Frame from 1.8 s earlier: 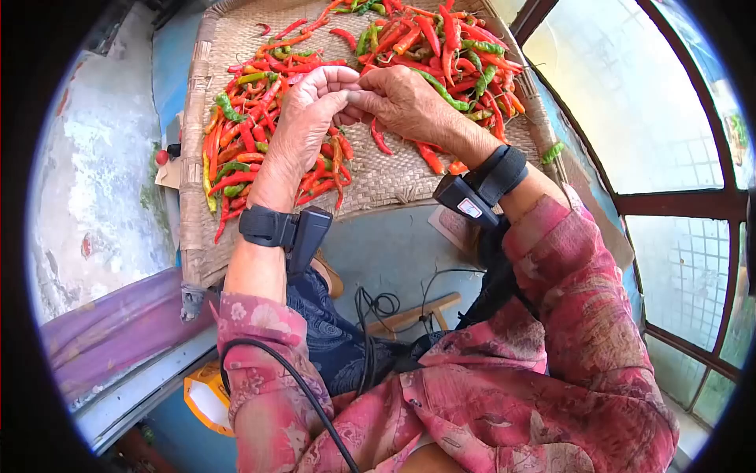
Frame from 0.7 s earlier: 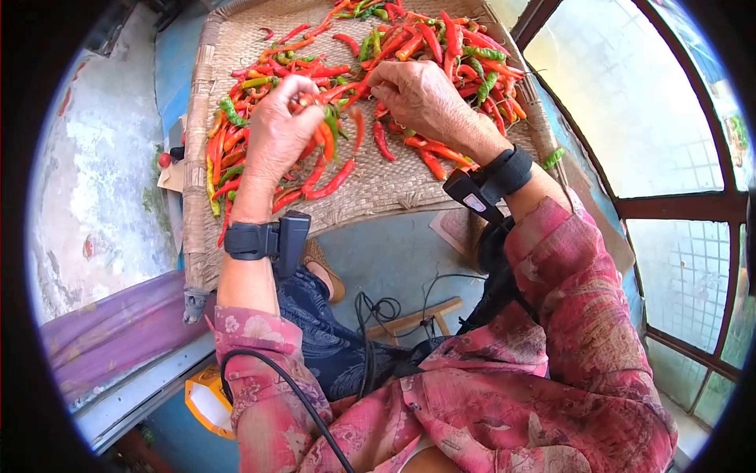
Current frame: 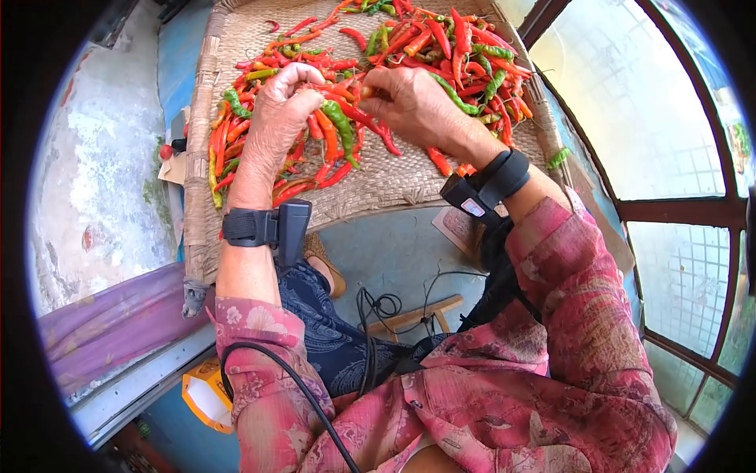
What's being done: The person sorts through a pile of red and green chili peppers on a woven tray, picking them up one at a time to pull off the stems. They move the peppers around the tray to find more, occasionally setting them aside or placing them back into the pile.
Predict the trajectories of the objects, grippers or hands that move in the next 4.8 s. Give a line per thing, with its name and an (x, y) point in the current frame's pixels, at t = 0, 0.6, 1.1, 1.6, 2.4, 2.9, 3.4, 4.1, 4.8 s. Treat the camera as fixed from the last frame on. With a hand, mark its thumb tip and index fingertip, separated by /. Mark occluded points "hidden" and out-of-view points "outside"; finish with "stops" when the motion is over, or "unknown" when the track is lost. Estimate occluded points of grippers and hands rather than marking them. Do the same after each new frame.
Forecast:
wrinkled green chili pepper: (340, 124) (348, 131) (336, 121) (348, 114) (369, 132) (391, 27) (368, 22) stops
long curved orange chili pepper: (328, 134) (332, 137) (321, 128) (335, 118) (349, 123) (351, 104) (362, 103) (410, 156) (410, 156)
long red chili pepper: (358, 116) (362, 115) (357, 112) (348, 79) hidden hidden hidden hidden hidden
red chili pepper: hidden hidden hidden hidden hidden (315, 109) (316, 114) (329, 132) (329, 122)
left hand: (323, 94)/(326, 82) (324, 89)/(332, 78) (304, 83)/(310, 72) (312, 74)/(314, 69) (330, 75)/(333, 68) (309, 70)/(316, 61) (309, 71)/(317, 62) (339, 92)/(356, 75) (328, 86)/(343, 72)
right hand: (362, 109)/(372, 97) (361, 101)/(358, 91) (424, 24)/(429, 20) (366, 91)/(379, 91) (353, 106)/(369, 106) (384, 44)/(380, 51) (342, 124)/(342, 125) (371, 81)/(361, 61) (387, 52)/(400, 51)

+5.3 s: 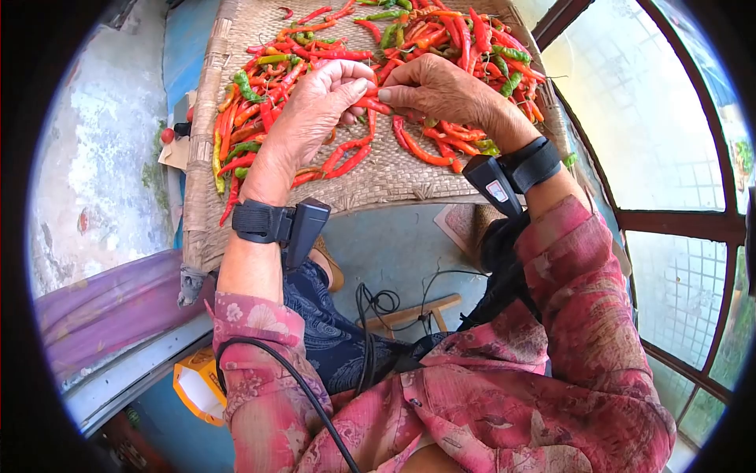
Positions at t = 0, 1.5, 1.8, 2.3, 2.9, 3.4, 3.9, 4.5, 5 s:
left hand: (366, 81)/(371, 75) (379, 138)/(376, 127) (368, 113)/(369, 107) (384, 121)/(390, 101) (383, 92)/(383, 89) (396, 145)/(394, 135) (365, 138)/(355, 131) (377, 145)/(371, 129) (333, 85)/(336, 70)
right hand: (381, 96)/(389, 102) (456, 15)/(446, 19) (398, 79)/(414, 93) (397, 60)/(398, 52) (406, 73)/(419, 80) (416, 72)/(416, 65) (408, 92)/(413, 85) (405, 118)/(395, 105) (442, 39)/(444, 23)

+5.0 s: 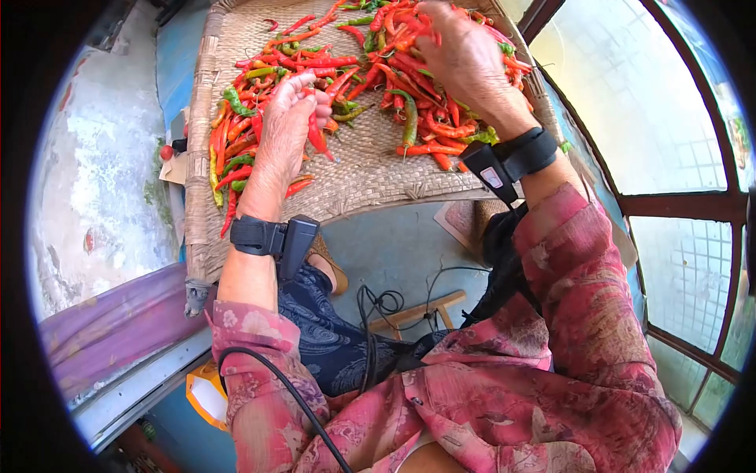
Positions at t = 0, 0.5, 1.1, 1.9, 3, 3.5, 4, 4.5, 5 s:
smooth light green chili pepper: hidden hidden (337, 107) (298, 82) (301, 87) (361, 49) (377, 38) stops
orange-red chili pepper: hidden hidden hidden (339, 88) (303, 112) (326, 103) (331, 82) (438, 24) hidden
slender green chili pepper: hidden hidden hidden hidden hidden hidden hidden (338, 107) (323, 77)
left hand: (317, 94)/(319, 79) (348, 95)/(340, 62) (348, 146)/(346, 131) (312, 83)/(311, 77) (298, 83)/(310, 76) (325, 81)/(335, 71) (345, 82)/(311, 51) (341, 131)/(326, 117) (344, 102)/(344, 97)
right hand: (418, 39)/(418, 22) (398, 58)/(404, 61) (399, 68)/(403, 65) (361, 105)/(358, 84) (434, 29)/(437, 4) (381, 74)/(401, 73) (351, 110)/(366, 101) (445, 19)/outside (359, 109)/(368, 100)

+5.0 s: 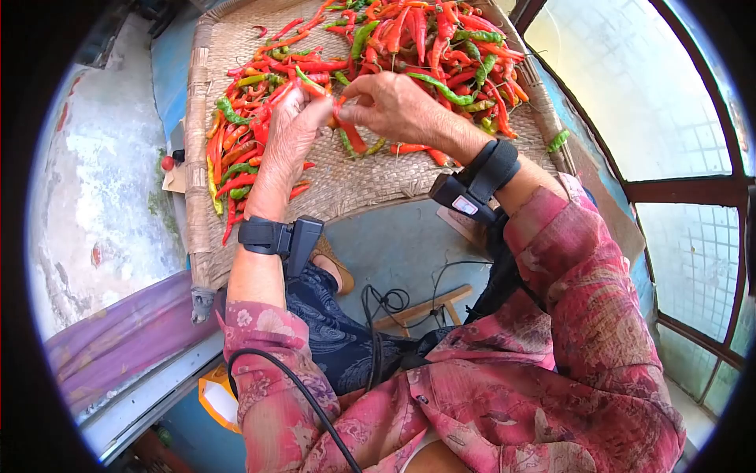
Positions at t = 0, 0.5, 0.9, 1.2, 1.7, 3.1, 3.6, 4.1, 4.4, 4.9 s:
long red chili pepper: (350, 130) (330, 77) (404, 34) hidden hidden hidden hidden hidden hidden hidden
slender green chili pepper: (310, 82) (288, 105) (288, 103) (301, 89) (310, 91) (431, 3) (439, 1) (407, 20) stops
small curled orange chili pepper: hidden (337, 107) (346, 110) (352, 94) hidden hidden hidden hidden hidden hidden
straight red chili pepper: hidden hidden hidden hidden hidden (336, 60) (327, 95) (334, 132) (354, 54) (415, 40)
left hand: (332, 104)/(332, 99) (327, 94)/(325, 88) (320, 86)/(319, 81) (299, 78)/(301, 72) (321, 79)/(328, 79) (339, 74)/(320, 43) (312, 113)/(311, 97) (332, 137)/(334, 125) (315, 126)/(317, 117) (302, 76)/(314, 67)
right hand: (346, 111)/(356, 100) (346, 109)/(363, 103) (397, 42)/(409, 14) (363, 100)/(363, 92) (358, 88)/(373, 78) (425, 23)/outside (400, 48)/(408, 42) (353, 137)/(358, 126) (396, 60)/(410, 60) (335, 120)/(348, 110)

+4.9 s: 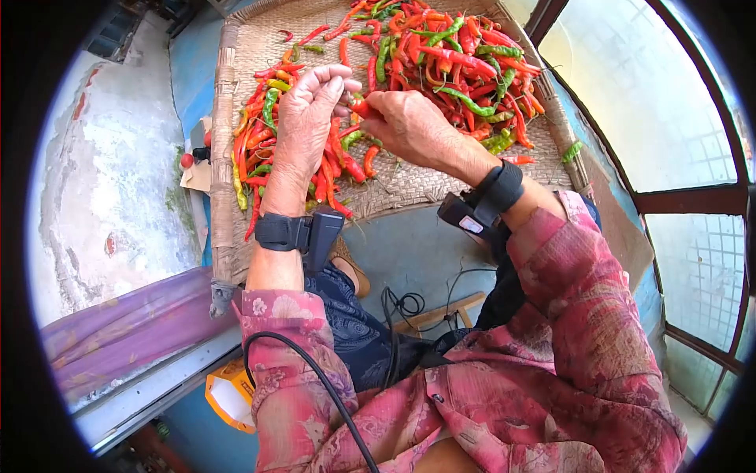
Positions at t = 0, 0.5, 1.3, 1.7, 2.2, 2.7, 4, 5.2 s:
short red chili pepper: (364, 109) (473, 22) hidden hidden hidden hidden hidden hidden
thin green chili pepper: hidden hidden hidden hidden hidden (336, 67) (432, 20) (465, 42)
left hand: (339, 80)/(349, 73) (358, 137)/(352, 121) (343, 84)/(349, 85) (367, 68)/(374, 66) (352, 136)/(365, 125) (352, 88)/(348, 84) (324, 72)/(321, 72) (362, 66)/(363, 53)
right hand: (368, 124)/(379, 116) (457, 17)/(463, 1) (424, 35)/(430, 34) (380, 89)/(397, 83) (466, 20)/(479, 0) (373, 105)/(374, 93) (440, 33)/(447, 22) (388, 97)/(404, 91)

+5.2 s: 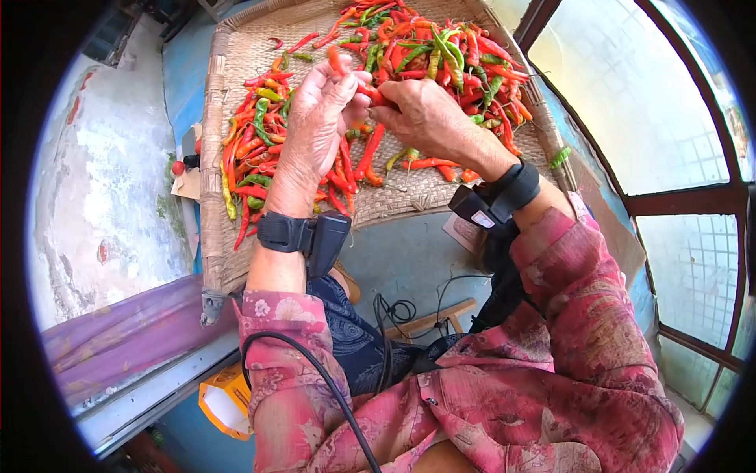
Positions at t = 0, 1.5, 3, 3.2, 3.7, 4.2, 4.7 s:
orange-red chili pepper: hidden hidden hidden hidden (360, 119) (355, 128) (354, 100)
left hand: (348, 77)/(349, 63) (313, 88)/(310, 79) (363, 131)/(357, 114) (358, 142)/(357, 129) (351, 97)/(352, 91) (338, 104)/(340, 94) (341, 86)/(346, 81)
right hand: (375, 107)/(390, 101) (391, 52)/(393, 57) (428, 38)/(441, 33) (456, 21)/outside (366, 106)/(364, 95) (425, 28)/(432, 14) (372, 119)/(380, 111)

